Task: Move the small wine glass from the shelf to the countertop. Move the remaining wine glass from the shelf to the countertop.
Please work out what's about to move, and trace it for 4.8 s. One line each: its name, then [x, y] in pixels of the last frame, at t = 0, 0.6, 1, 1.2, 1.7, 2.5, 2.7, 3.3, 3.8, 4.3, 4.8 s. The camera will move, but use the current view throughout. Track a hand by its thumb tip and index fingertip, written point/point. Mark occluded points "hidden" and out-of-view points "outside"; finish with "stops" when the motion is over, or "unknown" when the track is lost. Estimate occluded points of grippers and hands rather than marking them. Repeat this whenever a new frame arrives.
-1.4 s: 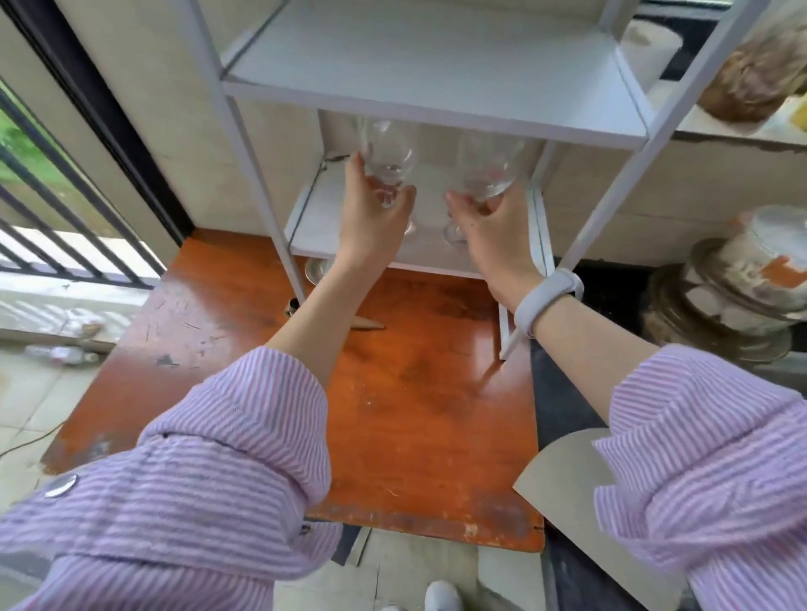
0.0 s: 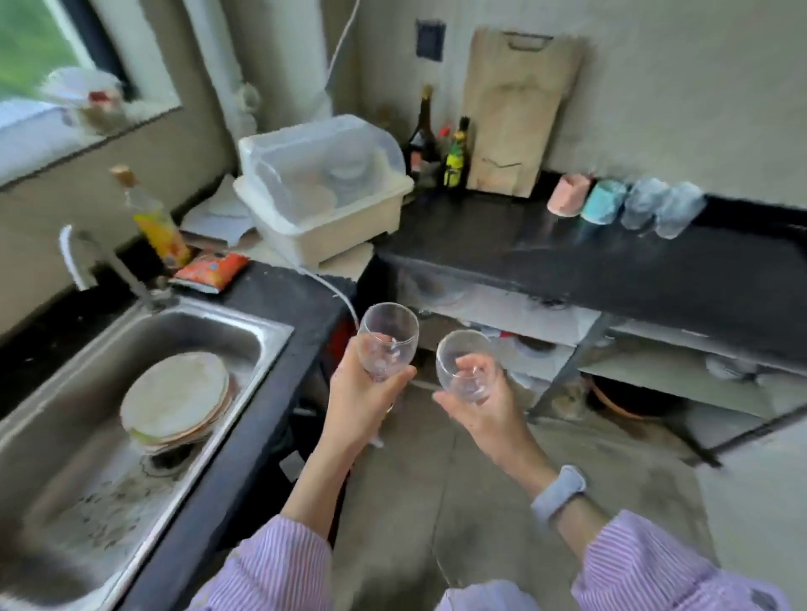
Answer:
small clear wine glass: [387, 350] [612, 201] [633, 191] [623, 197] [591, 209] [579, 209] stops
small clear wine glass: [467, 370] [673, 232] [678, 217] [664, 218] [623, 220] [609, 214] stops
left hand: [417, 368]/[399, 346] [626, 216]/[616, 199] [651, 198]/[640, 184] [639, 203]/[625, 193] [606, 214]/[592, 206] [583, 234]/[576, 224] [586, 239]/[576, 226] [532, 227]/[520, 224] [349, 368]/[325, 366] unknown
right hand: [438, 393]/[459, 363] [639, 235]/[666, 219] [656, 212]/[674, 207] [646, 216]/[662, 213] [610, 218]/[621, 216] [604, 236]/[607, 228] [601, 241]/[604, 232] [558, 222]/[548, 221] [397, 318]/[374, 319] outside unknown

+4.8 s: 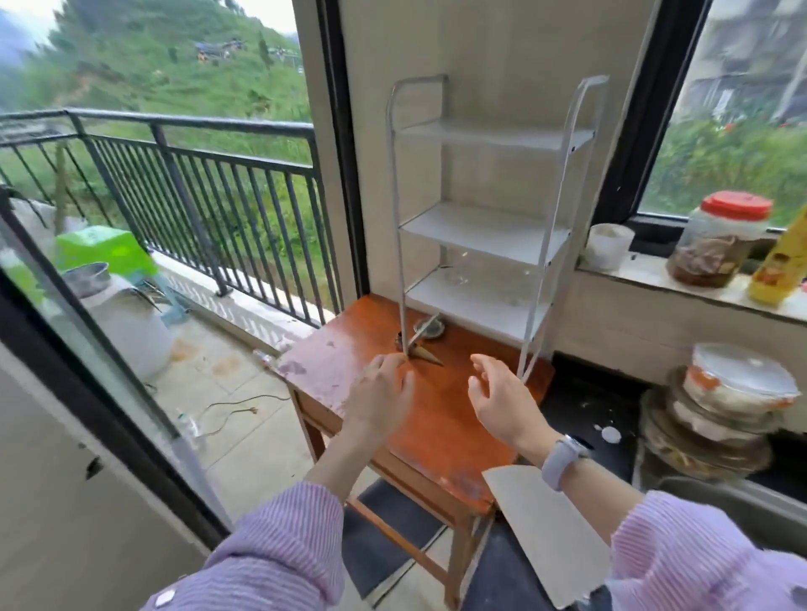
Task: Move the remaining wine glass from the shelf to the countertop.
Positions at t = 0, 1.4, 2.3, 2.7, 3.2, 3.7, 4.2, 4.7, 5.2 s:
clear stemmed wine glass: [464, 261] [464, 262] [591, 348] hidden hidden hidden hidden hidden hidden
clear stemmed wine glass: [523, 277] [512, 278] [660, 418] hidden hidden hidden hidden hidden hidden
left hand: [409, 371]/[406, 356] [474, 267]/[464, 255] [601, 375]/[594, 351] unknown
right hand: [470, 378]/[470, 354] [498, 280]/[511, 275] [609, 406]/[637, 403] unknown

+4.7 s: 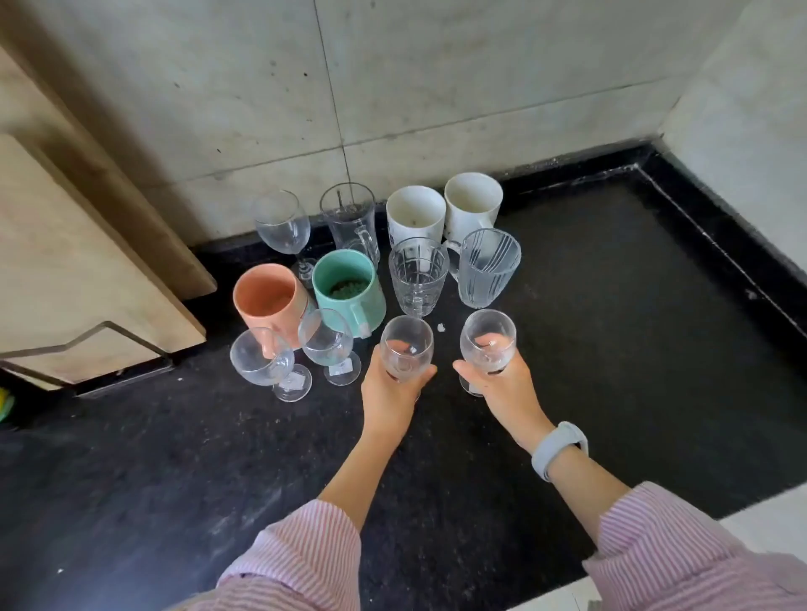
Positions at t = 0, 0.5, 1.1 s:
clear stemmed wine glass: [407, 353] [397, 341] [398, 338]
clear stemmed wine glass: [487, 348] [473, 325] [469, 315]
left hand: [433, 368]/[408, 350] [425, 346]/[398, 326] [432, 404]/[401, 368]
right hand: [454, 363]/[469, 341] [442, 338]/[458, 317] [453, 380]/[460, 345]

